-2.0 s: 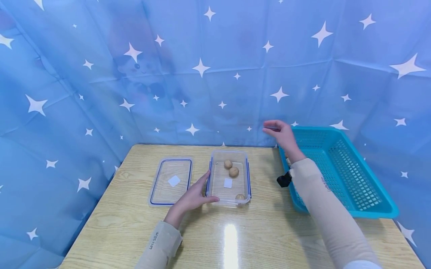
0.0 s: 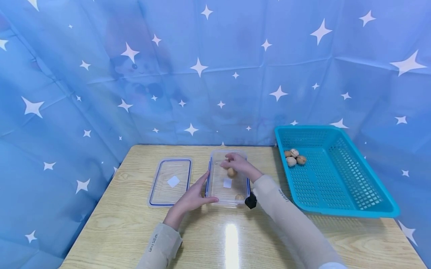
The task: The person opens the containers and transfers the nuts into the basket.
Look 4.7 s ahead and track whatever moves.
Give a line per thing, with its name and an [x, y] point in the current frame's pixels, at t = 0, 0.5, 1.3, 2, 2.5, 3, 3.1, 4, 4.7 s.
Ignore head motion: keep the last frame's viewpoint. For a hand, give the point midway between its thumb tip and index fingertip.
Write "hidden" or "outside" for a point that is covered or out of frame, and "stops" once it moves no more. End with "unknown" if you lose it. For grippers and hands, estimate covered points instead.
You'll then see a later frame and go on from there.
small light brown walnut: [226, 164] [217, 168] [216, 176] [218, 166] [227, 152] [253, 140] [261, 139] [291, 147] [294, 160]
large brown walnut: [232, 173] [222, 176] [227, 194] stops
right hand: [229, 159] [223, 168] [219, 177] [223, 166] [231, 153] [257, 141] [266, 139] [296, 146] [301, 160]

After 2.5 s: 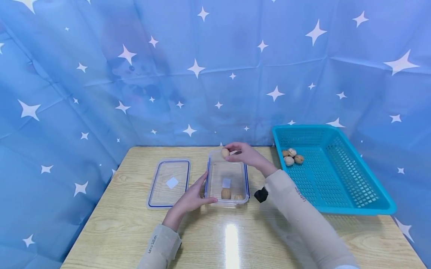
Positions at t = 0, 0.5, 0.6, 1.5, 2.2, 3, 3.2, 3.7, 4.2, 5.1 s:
small light brown walnut: [225, 152] [251, 140] [259, 139] [288, 146] [292, 160] [293, 169] stops
right hand: [229, 153] [255, 141] [263, 139] [293, 145] [298, 159] [299, 169] [299, 168] [300, 163] [299, 155] [285, 146]

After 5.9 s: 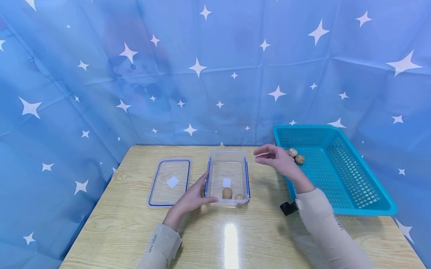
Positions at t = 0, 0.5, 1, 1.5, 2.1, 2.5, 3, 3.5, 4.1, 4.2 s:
large brown walnut: [227, 194] [227, 194] [227, 194] [227, 194] [217, 194] [216, 194] [215, 192] [216, 173] [247, 134] [258, 127]
right hand: [261, 156] [245, 168] [233, 178] [223, 187] [219, 195] [219, 195] [220, 192] [223, 171] [255, 133] [266, 127]

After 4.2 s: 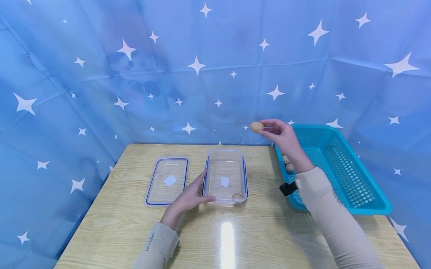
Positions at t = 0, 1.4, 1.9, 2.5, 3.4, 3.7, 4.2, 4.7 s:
large brown walnut: [257, 127] [299, 160] [298, 168] stops
right hand: [265, 126] [307, 160] [305, 168] [305, 167] [302, 146] [291, 143] [269, 148] [246, 168]

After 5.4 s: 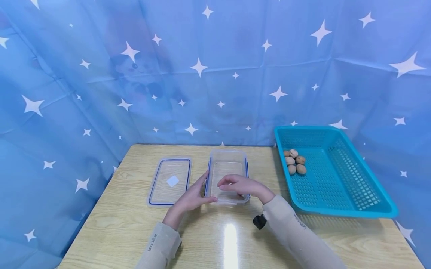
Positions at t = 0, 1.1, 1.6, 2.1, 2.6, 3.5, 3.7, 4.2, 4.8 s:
pale tan walnut: [240, 197] hidden hidden hidden [227, 195] [222, 180] [229, 164] [272, 133] [308, 145]
right hand: [225, 187] [231, 197] [244, 200] [246, 202] [231, 196] [226, 178] [234, 162] [277, 131] [314, 142]

